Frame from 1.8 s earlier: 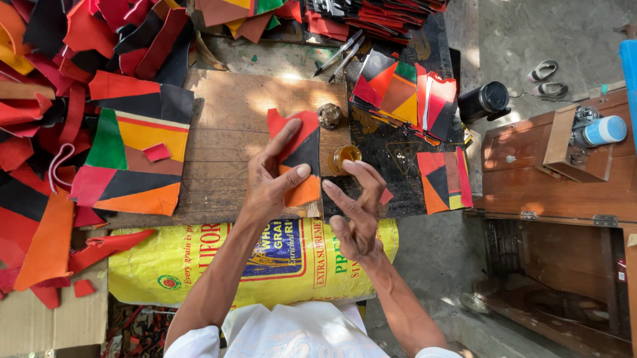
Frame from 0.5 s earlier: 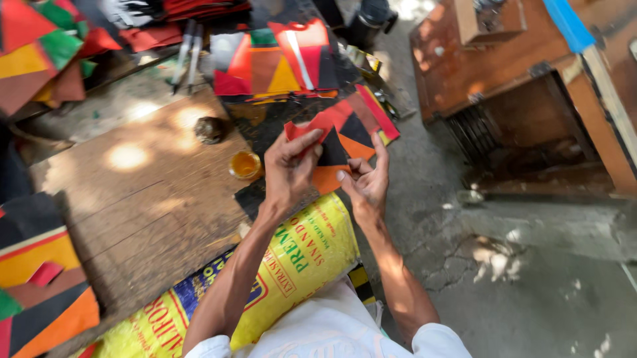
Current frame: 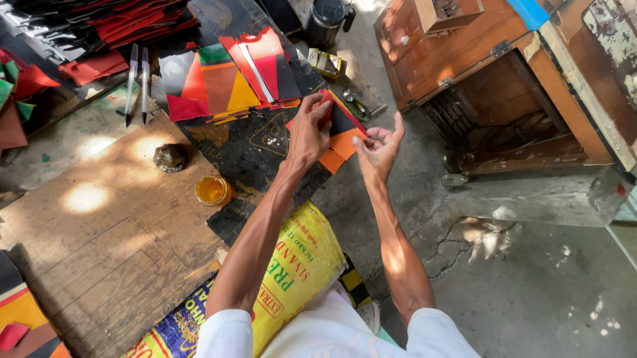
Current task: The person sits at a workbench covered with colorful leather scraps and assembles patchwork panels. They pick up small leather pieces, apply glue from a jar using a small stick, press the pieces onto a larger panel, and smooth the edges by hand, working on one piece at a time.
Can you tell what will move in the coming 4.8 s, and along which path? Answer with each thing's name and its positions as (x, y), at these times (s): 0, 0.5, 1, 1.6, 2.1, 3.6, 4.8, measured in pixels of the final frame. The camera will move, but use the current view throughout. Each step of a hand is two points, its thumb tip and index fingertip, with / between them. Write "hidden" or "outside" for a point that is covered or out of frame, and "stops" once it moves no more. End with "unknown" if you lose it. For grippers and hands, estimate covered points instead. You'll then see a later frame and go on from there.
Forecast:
pink, black, brown and yellow patchwork panel: (215, 87) (215, 87) (215, 87) (215, 87) (215, 87) (211, 72) (205, 70)
left hand: (327, 125)/(329, 102) (333, 123)/(336, 100) (251, 93)/(245, 68) (189, 166)/(179, 130) (177, 135)/(163, 101) (235, 82)/(232, 89) (231, 69)/(223, 81)
right hand: (355, 140)/(396, 115) (357, 139)/(395, 114) (356, 124)/(384, 95) (258, 174)/(250, 120) (256, 157)/(261, 107) (261, 89)/(264, 45) (262, 85)/(257, 46)

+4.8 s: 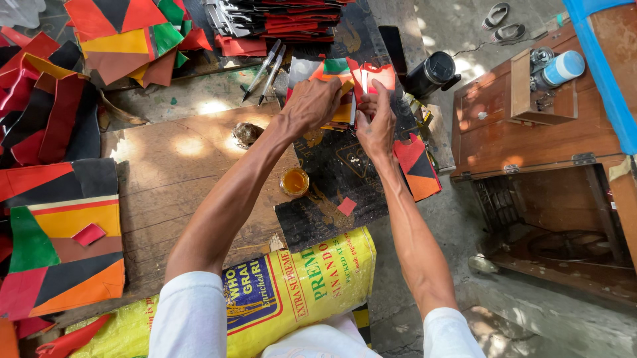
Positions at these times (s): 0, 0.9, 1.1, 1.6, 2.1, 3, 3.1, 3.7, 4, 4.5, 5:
pink, black, brown and yellow patchwork panel: (326, 84) (332, 91) (331, 87) (299, 55) (275, 209) (213, 195) (205, 198) (213, 193) (221, 191) (230, 193) (236, 195)
left hand: (345, 90)/(331, 97) (341, 113)/(337, 90) (330, 97)/(335, 87) (264, 47)/(279, 25) (227, 201)/(262, 168) (233, 213)/(230, 209) (225, 213)/(226, 213) (229, 212)/(231, 210) (237, 211)/(243, 207) (246, 214)/(261, 204) (251, 213)/(266, 202)
right hand: (360, 112)/(373, 79) (326, 111)/(372, 68) (321, 111)/(376, 65) (328, 104)/(374, 58) (311, 178)/(344, 125) (323, 172)/(312, 152) (331, 181)/(309, 169) (333, 180)/(314, 179) (330, 178)/(312, 178) (305, 166)/(301, 149) (291, 166)/(295, 136)

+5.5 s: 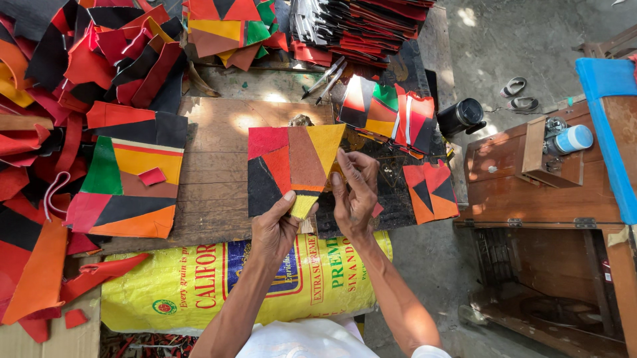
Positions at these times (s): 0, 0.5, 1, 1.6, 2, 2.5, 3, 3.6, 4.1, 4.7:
pink, black, brown and yellow patchwork panel: (292, 168) (290, 165) (283, 159) (279, 157) (285, 158) (284, 150) (287, 147) (279, 146) (280, 146) (295, 157)
left hand: (287, 194)/(300, 190) (287, 190)/(300, 185) (284, 184)/(290, 182) (282, 182)/(290, 179) (288, 186)/(286, 185) (291, 182)/(293, 179) (296, 179)/(300, 175) (292, 176)/(295, 171) (292, 177)/(296, 174) (295, 188)/(302, 180)
right hand: (333, 174)/(339, 152) (336, 180)/(335, 159) (333, 184)/(326, 169) (358, 180)/(340, 179) (362, 184)/(348, 179) (340, 189)/(337, 175) (327, 195)/(332, 167) (330, 202)/(322, 191) (328, 195)/(323, 174) (340, 175)/(337, 152)

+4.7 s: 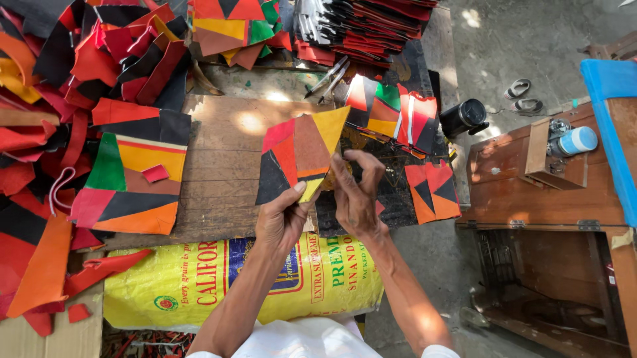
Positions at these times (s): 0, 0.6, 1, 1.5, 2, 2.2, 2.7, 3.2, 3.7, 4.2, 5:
pink, black, brown and yellow patchwork panel: (298, 156) (316, 170) (394, 214) (410, 195) (410, 197) (410, 196) (402, 192) stops
narrow red leather strip: hidden (404, 112) (404, 112) (404, 112) (404, 112) (404, 112) (404, 112) (405, 113) (411, 117) (407, 95) (293, 164)
left hand: (297, 187)/(304, 178) (317, 198)/(320, 197) (353, 228)/(356, 206) (378, 212)/(375, 187) (380, 213)/(377, 191) (382, 213)/(375, 193) (352, 233)/(353, 217) (346, 230)/(350, 220) (346, 230)/(351, 220) (364, 225)/(370, 220) (298, 173)/(291, 149)
right hand: (342, 173)/(339, 151) (420, 170)/(439, 135) (411, 222)/(428, 190) (458, 206)/(484, 198) (443, 208)/(460, 194) (439, 210)/(454, 195) (420, 165)/(434, 146) (400, 142)/(414, 118) (418, 134)/(429, 114) (428, 137)/(449, 120) (358, 191)/(340, 177)

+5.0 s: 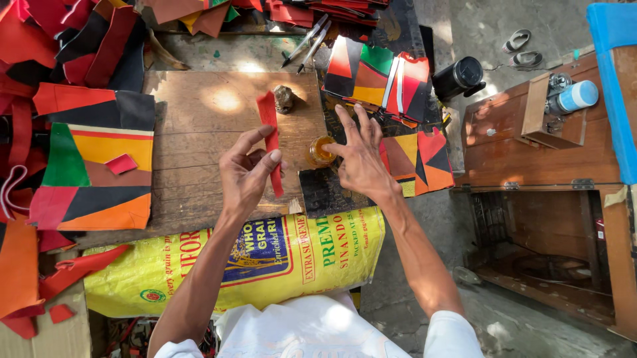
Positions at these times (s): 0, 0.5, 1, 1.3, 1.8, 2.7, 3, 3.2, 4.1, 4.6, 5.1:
narrow red leather strip: (271, 142) (276, 157) (248, 165) (278, 167) (298, 173) (294, 161) (294, 158) (290, 152) (293, 137) (292, 133) (291, 130)
left hand: (279, 151)/(269, 125) (274, 173)/(272, 130) (241, 182)/(265, 124) (280, 184)/(278, 128) (303, 189)/(298, 133) (300, 176)/(290, 120) (299, 172)/(287, 116) (296, 168)/(283, 117) (300, 172)/(294, 124) (302, 177)/(291, 120) (302, 174)/(288, 118)
right hand: (346, 165)/(326, 151) (351, 162)/(336, 159) (349, 157)/(334, 154) (350, 152)/(335, 154) (310, 161)/(313, 134) (308, 182)/(305, 164) (314, 185)/(310, 163) (322, 186)/(310, 172) (313, 183)/(307, 156) (314, 182)/(310, 160) (332, 185)/(319, 172)

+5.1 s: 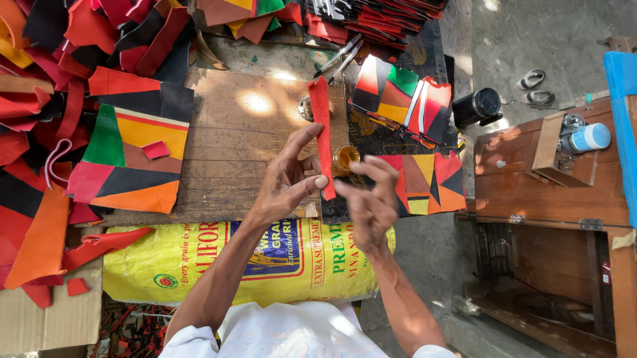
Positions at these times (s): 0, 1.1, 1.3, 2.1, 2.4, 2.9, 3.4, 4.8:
narrow red leather strip: (323, 138) (314, 129) (314, 128) (308, 124) (298, 119) (277, 154) (298, 183) (316, 197)
left hand: (326, 181)/(318, 127) (322, 173)/(309, 117) (321, 173)/(307, 116) (318, 171)/(299, 114) (286, 164)/(282, 121) (273, 158)/(260, 119) (300, 165)/(287, 130) (318, 188)/(323, 147)
right hand: (355, 195)/(343, 181) (347, 199)/(337, 185) (340, 203)/(334, 185) (352, 201)/(343, 193) (367, 172)/(356, 164) (366, 169)/(352, 165) (369, 162)/(358, 163) (334, 184)/(330, 166)

